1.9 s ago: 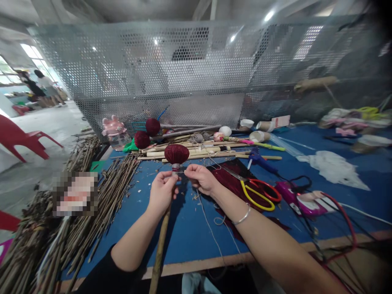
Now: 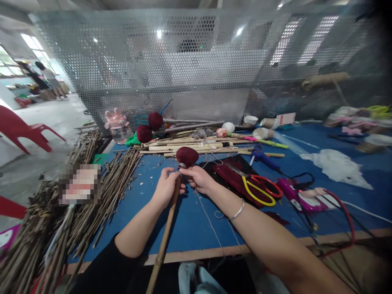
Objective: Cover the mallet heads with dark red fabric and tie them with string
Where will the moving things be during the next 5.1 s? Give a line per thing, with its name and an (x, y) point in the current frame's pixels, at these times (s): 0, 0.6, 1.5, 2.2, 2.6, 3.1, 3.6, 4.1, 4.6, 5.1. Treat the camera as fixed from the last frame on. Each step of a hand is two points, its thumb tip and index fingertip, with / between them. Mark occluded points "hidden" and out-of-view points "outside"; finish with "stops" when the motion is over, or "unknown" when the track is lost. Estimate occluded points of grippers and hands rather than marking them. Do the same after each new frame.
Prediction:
bamboo mallet with dark red fabric head: (173, 207) (165, 210) (168, 209) (163, 208) (170, 208) (165, 210) (166, 208) (170, 209) (154, 207) (155, 211)
length of gray string: (209, 217) (208, 217) (208, 217) (210, 218) (209, 220) (210, 219) (207, 220) (209, 221) (164, 222) (182, 260)
left hand: (182, 173)/(179, 171) (182, 171)/(176, 169) (184, 173)/(178, 170) (182, 169)/(178, 167) (181, 170)/(181, 173) (184, 172)/(176, 169) (183, 169)/(179, 169) (183, 169)/(182, 177) (162, 159)/(165, 165) (175, 166)/(174, 172)
right hand: (179, 170)/(187, 176) (183, 166)/(192, 173) (181, 167)/(186, 174) (182, 165)/(183, 170) (182, 167)/(186, 171) (183, 167)/(188, 171) (181, 166)/(183, 171) (180, 168)/(183, 178) (179, 224)/(180, 232) unknown

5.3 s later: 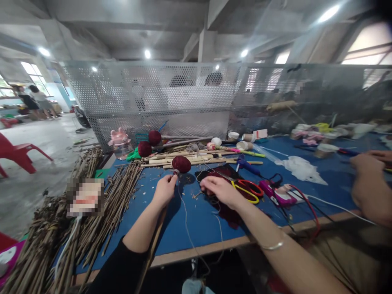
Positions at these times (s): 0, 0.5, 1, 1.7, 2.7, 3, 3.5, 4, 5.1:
bamboo mallet with dark red fabric head: (164, 214) (164, 211) (171, 204) (174, 206) (175, 206) (171, 209) (172, 208) (176, 210) (175, 208)
length of gray string: (187, 224) (194, 211) (198, 202) (198, 198) (199, 200) (200, 200) (200, 200) (200, 205) (200, 205)
right hand: (200, 179)/(201, 188) (172, 175)/(176, 181) (179, 173)/(180, 177) (182, 174)/(186, 179) (183, 174)/(187, 179) (184, 172)/(186, 178) (185, 171)/(186, 174) (182, 174)/(184, 178) (184, 174)/(187, 178)

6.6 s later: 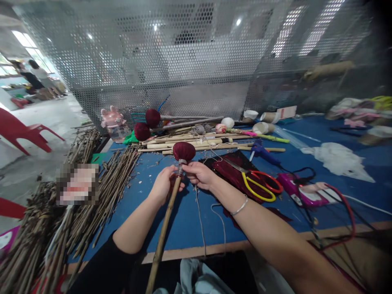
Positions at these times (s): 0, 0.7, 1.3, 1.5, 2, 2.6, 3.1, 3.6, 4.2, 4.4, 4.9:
bamboo mallet with dark red fabric head: (170, 206) (165, 207) (174, 209) (169, 210) (169, 204) (169, 208) (168, 209) (162, 211) (159, 213) (158, 213) (165, 210)
left hand: (177, 166)/(180, 170) (182, 168)/(176, 165) (185, 171)/(179, 169) (186, 173)/(178, 169) (183, 169)/(177, 167) (175, 166)/(178, 169) (184, 175)/(178, 172) (179, 174)/(174, 171) (178, 175)/(174, 171) (178, 174)/(172, 171) (183, 171)/(182, 174)

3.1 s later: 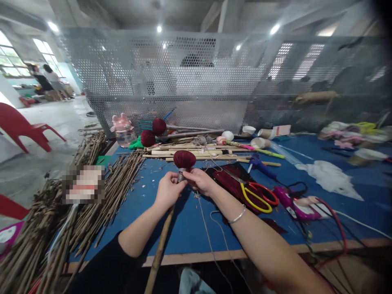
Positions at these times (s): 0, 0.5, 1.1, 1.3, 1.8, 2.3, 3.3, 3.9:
bamboo mallet with dark red fabric head: (170, 214) (165, 216) (162, 218) (162, 217) (168, 214) (168, 207) (171, 211) (169, 218)
left hand: (187, 182)/(181, 179) (182, 180)/(178, 178) (182, 181)/(177, 177) (182, 180)/(176, 177) (187, 177)/(185, 181) (189, 176)/(183, 175) (180, 171)/(179, 173) (185, 177)/(180, 173)

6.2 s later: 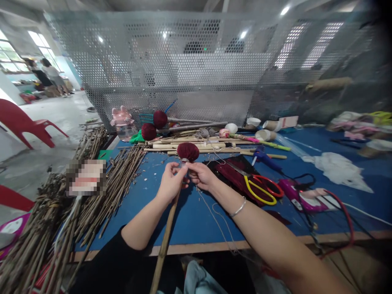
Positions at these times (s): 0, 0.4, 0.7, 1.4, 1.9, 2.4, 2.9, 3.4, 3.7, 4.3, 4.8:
bamboo mallet with dark red fabric head: (173, 209) (167, 209) (171, 208) (167, 211) (169, 206) (173, 203) (171, 205) (170, 200) (170, 199) (167, 204) (167, 202)
length of gray string: (215, 219) (215, 217) (215, 216) (216, 220) (214, 213) (213, 212) (212, 211) (212, 208) (212, 211) (215, 215) (212, 212)
right hand: (186, 163)/(194, 171) (187, 164)/(189, 168) (186, 163)/(188, 166) (184, 167)/(189, 172) (186, 165)/(187, 168) (187, 164)/(189, 168) (186, 164)/(192, 171) (187, 162)/(191, 166) (187, 161)/(187, 166) (188, 162)/(193, 169) (186, 163)/(188, 167)

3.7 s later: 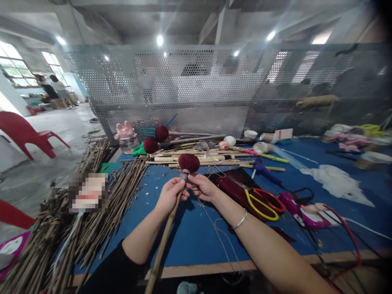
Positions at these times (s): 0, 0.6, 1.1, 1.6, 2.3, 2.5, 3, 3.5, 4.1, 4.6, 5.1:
bamboo mallet with dark red fabric head: (172, 216) (169, 220) (169, 218) (172, 223) (168, 219) (169, 219) (175, 221) (169, 214) (164, 224) (162, 223) (180, 217)
left hand: (187, 180)/(185, 181) (190, 181)/(185, 179) (187, 180)/(182, 179) (191, 187)/(185, 182) (188, 182)/(181, 179) (188, 181)/(180, 180) (188, 181)/(188, 186) (185, 177)/(182, 178) (185, 185)/(185, 179) (183, 183)/(181, 178) (187, 182)/(194, 189)

